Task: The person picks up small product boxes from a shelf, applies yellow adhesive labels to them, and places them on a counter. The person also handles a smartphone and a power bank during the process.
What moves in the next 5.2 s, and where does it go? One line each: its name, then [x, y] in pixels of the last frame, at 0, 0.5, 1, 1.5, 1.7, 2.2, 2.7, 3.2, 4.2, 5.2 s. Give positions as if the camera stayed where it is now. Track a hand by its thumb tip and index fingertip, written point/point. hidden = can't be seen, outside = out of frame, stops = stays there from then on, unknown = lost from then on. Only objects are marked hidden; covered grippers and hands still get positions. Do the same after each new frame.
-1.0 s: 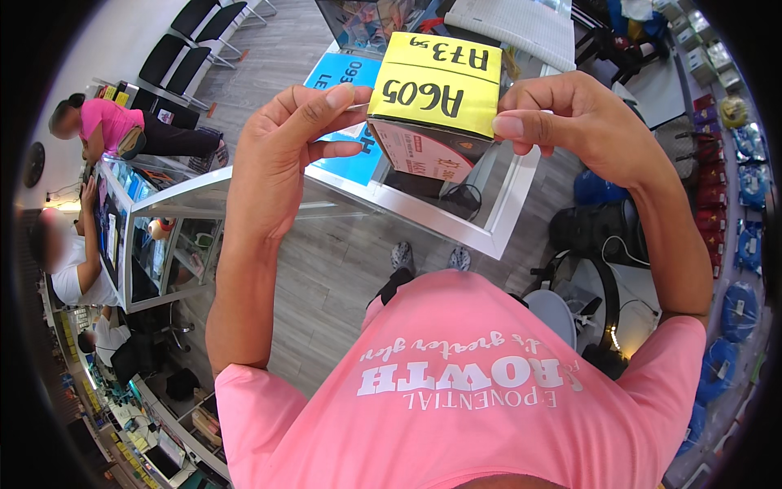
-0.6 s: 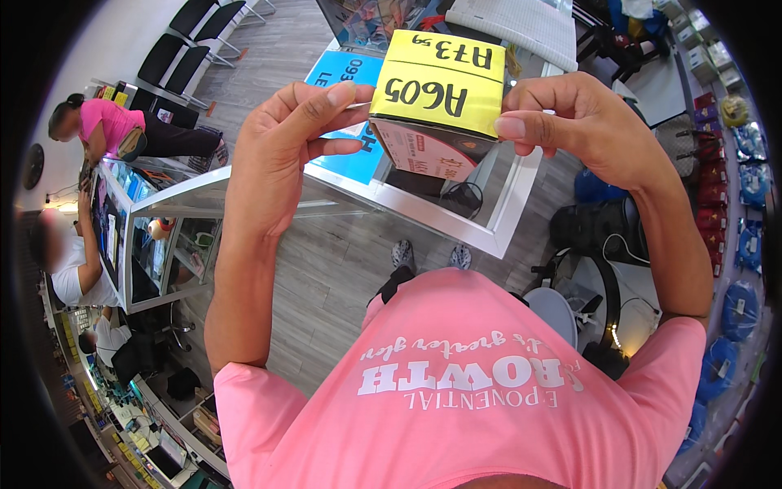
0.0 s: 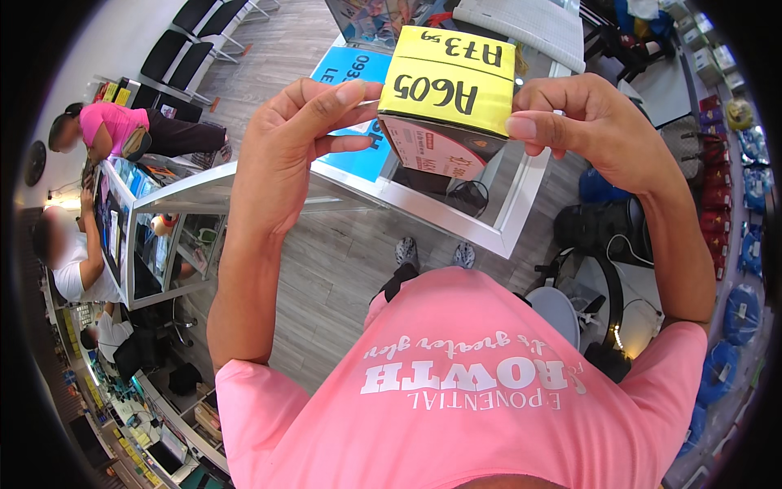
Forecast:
small product box with yellow label marked A605 / A73 5g: [446, 95] [446, 96] [446, 96] [445, 95] [444, 96] [445, 96] [443, 99] [441, 96] [448, 91] [428, 103]
left hand: [344, 84]/[349, 106] [342, 88]/[349, 104] [339, 85]/[344, 106] [341, 86]/[346, 107] [343, 86]/[348, 107] [348, 89]/[348, 110] [351, 95]/[360, 113] [359, 111]/[392, 94] [500, 158]/[366, 59] [478, 151]/[391, 59]
right hand: [513, 128]/[537, 150] [509, 128]/[537, 153] [508, 129]/[546, 150] [508, 126]/[534, 149] [510, 127]/[539, 148] [514, 128]/[533, 150] [512, 126]/[519, 149] [510, 132]/[504, 146] [505, 128]/[488, 49] [436, 92]/[412, 66]

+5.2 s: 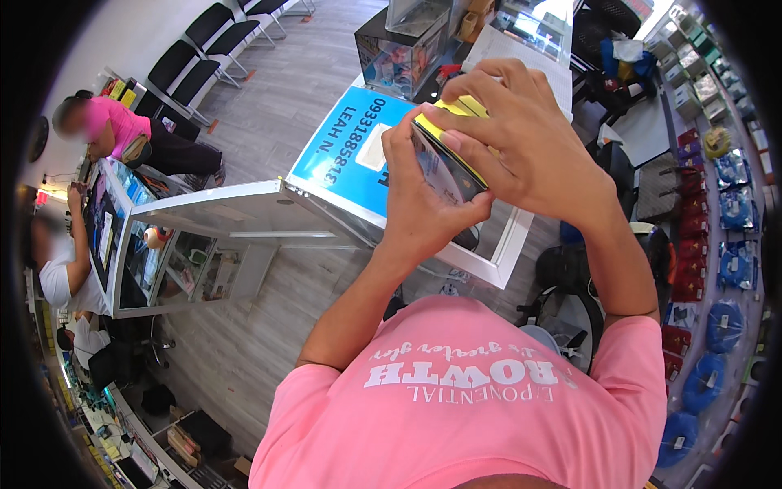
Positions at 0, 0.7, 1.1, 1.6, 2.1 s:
small product box with yellow label marked A605 / A73 5g: [450, 149] [456, 148] [474, 140] [475, 136] [530, 250]
left hand: [484, 192]/[420, 107] [487, 196]/[424, 108] [490, 196]/[431, 106] [478, 203]/[419, 135] [463, 301]/[511, 194]
right hand: [461, 141]/[441, 116] [452, 132]/[431, 105] [518, 215]/[493, 190] [501, 199]/[539, 116] [469, 307]/[586, 250]

